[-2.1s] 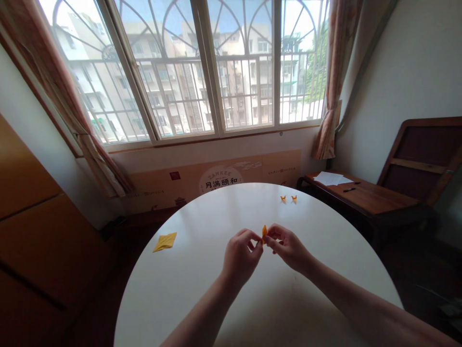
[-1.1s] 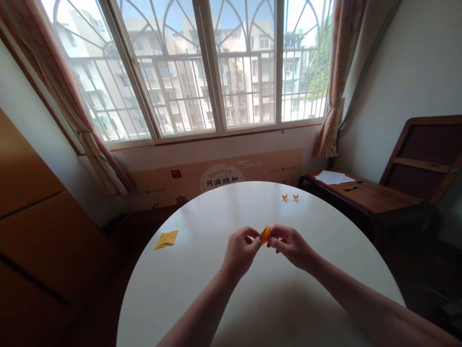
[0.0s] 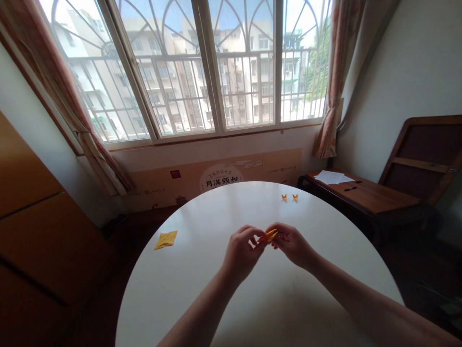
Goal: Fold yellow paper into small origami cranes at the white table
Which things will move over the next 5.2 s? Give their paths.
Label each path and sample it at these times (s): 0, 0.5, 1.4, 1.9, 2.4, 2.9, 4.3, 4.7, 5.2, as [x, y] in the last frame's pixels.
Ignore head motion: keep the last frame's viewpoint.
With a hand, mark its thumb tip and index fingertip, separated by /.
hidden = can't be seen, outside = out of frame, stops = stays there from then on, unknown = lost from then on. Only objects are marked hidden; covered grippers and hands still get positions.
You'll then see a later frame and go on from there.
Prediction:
left hand: [265, 242]/[268, 239] [262, 241]/[265, 242] [262, 236]/[262, 238] [258, 238]/[259, 234] [261, 239]/[264, 238] [262, 241]/[266, 240] [261, 239]/[261, 232] [260, 238]/[264, 237] [261, 239]/[263, 242]

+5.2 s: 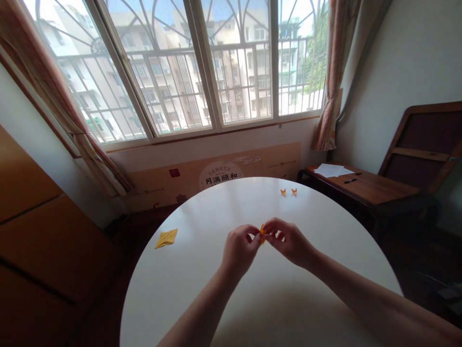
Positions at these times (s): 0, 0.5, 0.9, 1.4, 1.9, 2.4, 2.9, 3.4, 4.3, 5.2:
left hand: [259, 235]/[262, 238] [258, 233]/[258, 236] [259, 233]/[258, 236] [259, 235]/[258, 238] [259, 237]/[258, 236] [262, 237]/[265, 239] [264, 235]/[264, 238] [260, 234]/[262, 236] [254, 235]/[257, 236] [255, 226]/[254, 224]
right hand: [266, 236]/[264, 233] [266, 235]/[262, 233] [268, 239]/[261, 237] [266, 239]/[263, 243] [263, 240]/[266, 242] [264, 238]/[266, 240] [268, 232]/[264, 218] [269, 232]/[265, 218] [266, 233]/[259, 224] [262, 234]/[265, 243]

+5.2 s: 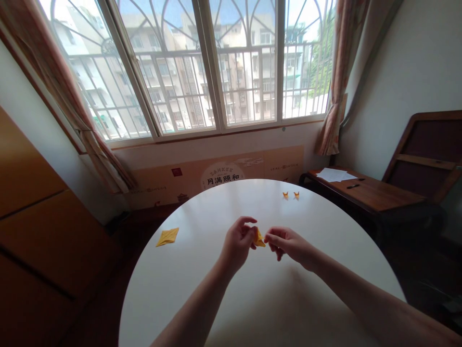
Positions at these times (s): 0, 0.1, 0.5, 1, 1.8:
left hand: [258, 228]/[256, 225] [257, 226]/[255, 225] [265, 232]/[261, 234] [259, 228]/[256, 230] [254, 223]/[252, 225]
right hand: [264, 236]/[267, 245] [264, 237]/[265, 242] [264, 240]/[261, 238] [267, 236]/[267, 238] [266, 237]/[265, 240]

